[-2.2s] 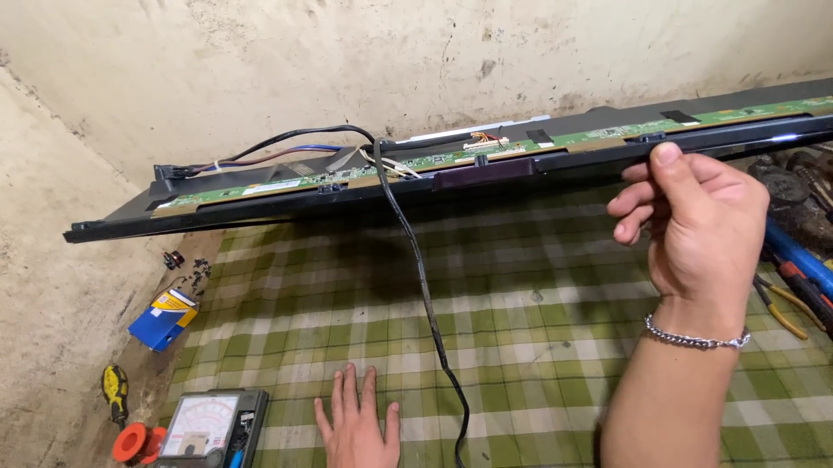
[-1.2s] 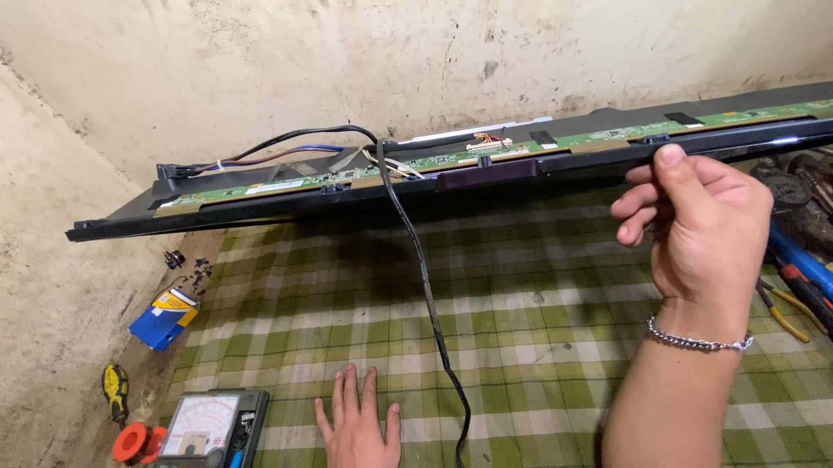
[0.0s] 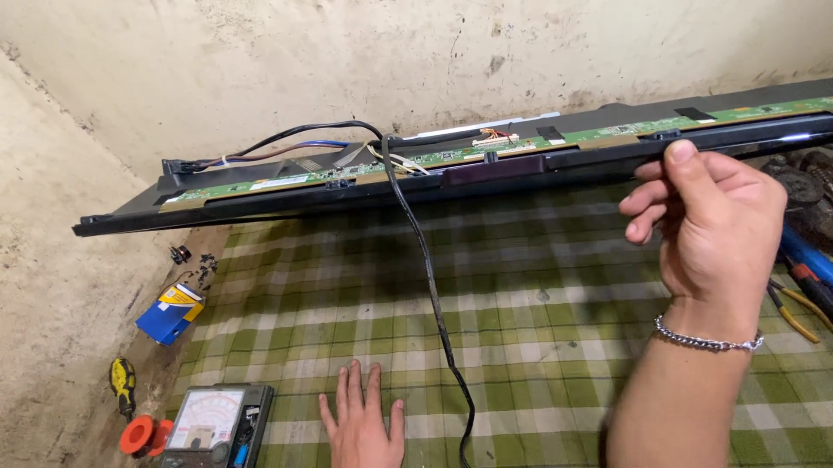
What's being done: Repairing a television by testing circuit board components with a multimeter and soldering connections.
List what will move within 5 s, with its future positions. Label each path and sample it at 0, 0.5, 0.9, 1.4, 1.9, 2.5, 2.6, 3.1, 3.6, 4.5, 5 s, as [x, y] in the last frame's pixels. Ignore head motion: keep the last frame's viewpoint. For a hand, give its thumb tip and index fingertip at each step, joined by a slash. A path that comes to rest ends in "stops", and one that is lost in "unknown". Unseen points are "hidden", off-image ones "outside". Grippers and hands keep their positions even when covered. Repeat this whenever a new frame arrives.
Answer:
flat-screen television: [446, 159] [447, 158] [450, 159] [460, 157] [461, 157] [457, 159] [456, 158] [442, 164] [442, 163] [441, 162] [459, 172]
left hand: [398, 401]/[375, 366] [399, 402]/[376, 366] [398, 402]/[375, 366] [398, 402]/[373, 367] [398, 401]/[373, 368] [398, 401]/[373, 366] [398, 401]/[374, 367] [398, 400]/[376, 366] [398, 400]/[377, 365] [397, 401]/[376, 367] [293, 401]/[258, 382]
right hand: [671, 138]/[643, 176] [671, 137]/[644, 175] [678, 139]/[649, 174] [690, 149]/[654, 172] [690, 150]/[654, 173] [693, 145]/[654, 174] [691, 145]/[662, 169] [673, 140]/[650, 177] [674, 138]/[648, 175] [672, 137]/[644, 172] [675, 166]/[651, 193]

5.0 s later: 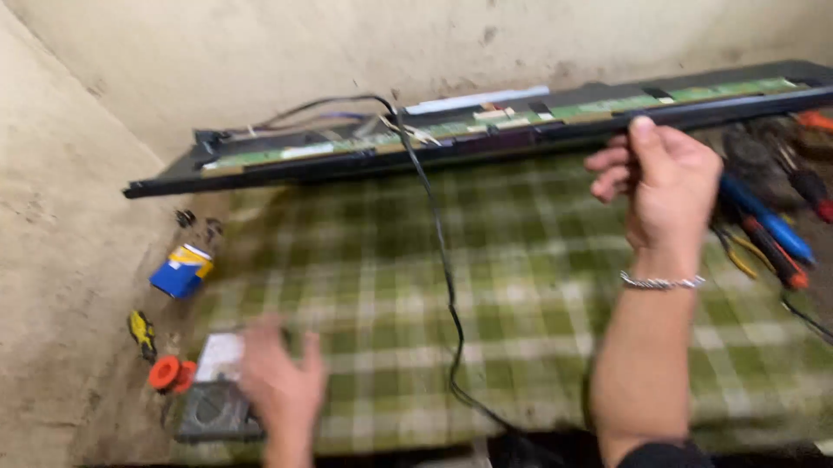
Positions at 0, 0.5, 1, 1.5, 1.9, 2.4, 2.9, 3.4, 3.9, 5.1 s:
flat-screen television: [456, 130] [487, 216] [483, 217] [488, 209] [481, 173] [503, 239] [505, 252] [488, 254] stops
gray analog multimeter: [221, 386] [239, 376] [238, 391] [237, 386] [250, 404] outside [322, 241] [332, 237] stops
left hand: [310, 336]/[278, 321] [292, 366]/[201, 356] [297, 378]/[209, 363] [289, 377]/[212, 349] [301, 395]/[212, 353] outside/[194, 396] [363, 240]/[282, 199] [373, 226]/[307, 204] [257, 366]/[233, 355] outside
right hand: [633, 118]/[615, 143] [627, 265]/[610, 286] [628, 273]/[614, 285] [634, 258]/[619, 270] [645, 201]/[627, 215] [600, 342]/[591, 344] [579, 374]/[579, 380] [586, 389]/[560, 372] outside/[401, 456] outside

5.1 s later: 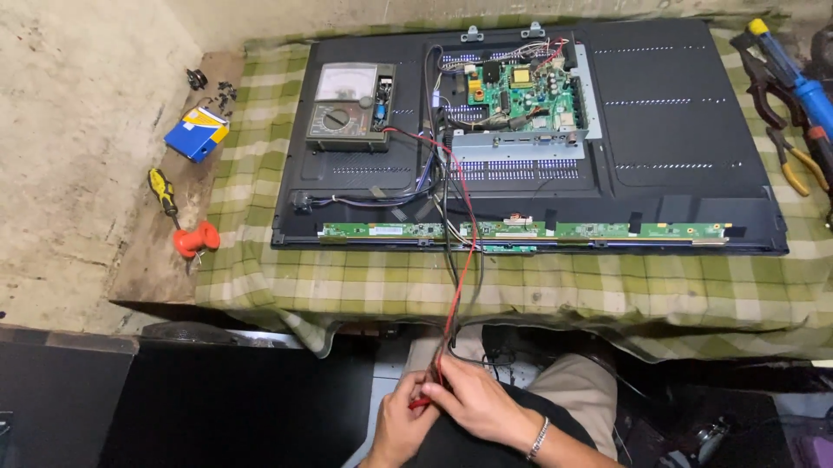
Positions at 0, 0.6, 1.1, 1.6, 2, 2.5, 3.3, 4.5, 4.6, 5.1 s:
red test probe with lead: [420, 402] [247, 403] [307, 238] [428, 240] [497, 253] [508, 254] [513, 258] [523, 257] stops
black test probe with lead: [439, 377] [646, 229] [561, 122] [562, 146] stops
left hand: [438, 400]/[432, 379] [259, 388]/[281, 386] [303, 242]/[311, 213] [437, 243]/[438, 217] [508, 255]/[514, 233] [519, 256]/[524, 235] [523, 261]/[527, 238] [532, 257]/[532, 239] stops
right hand: [425, 384]/[437, 384] [638, 227]/[644, 223] [553, 125]/[557, 125] [541, 144]/[547, 140] stops

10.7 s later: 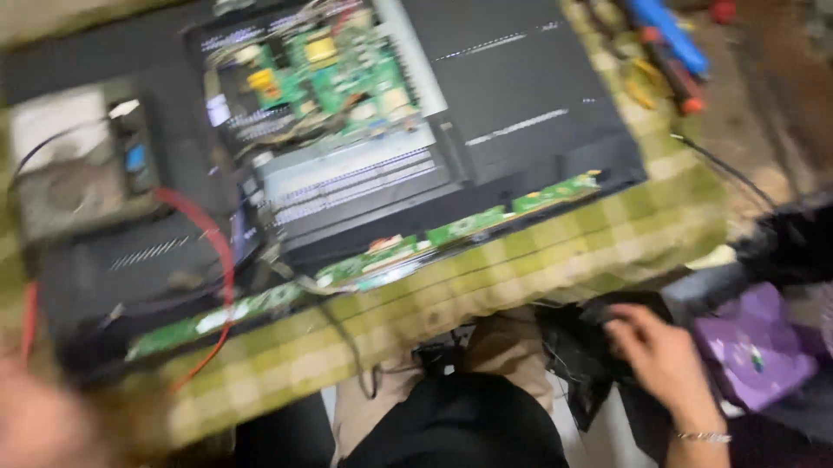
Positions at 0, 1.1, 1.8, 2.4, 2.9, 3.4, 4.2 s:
orange soldering iron: hidden outside [658, 62] [574, 220] [690, 189] [638, 294] [514, 333]
black power cord: [345, 338] [341, 325] [297, 300] [357, 367] stops
left hand: [78, 321]/[39, 341] [380, 354]/[381, 341] [338, 322]/[348, 308] [379, 231]/[367, 237] [388, 224]/[380, 230] [385, 231]/[379, 240] [381, 238]/[378, 247]
right hand: [614, 330]/[611, 314] outside unknown

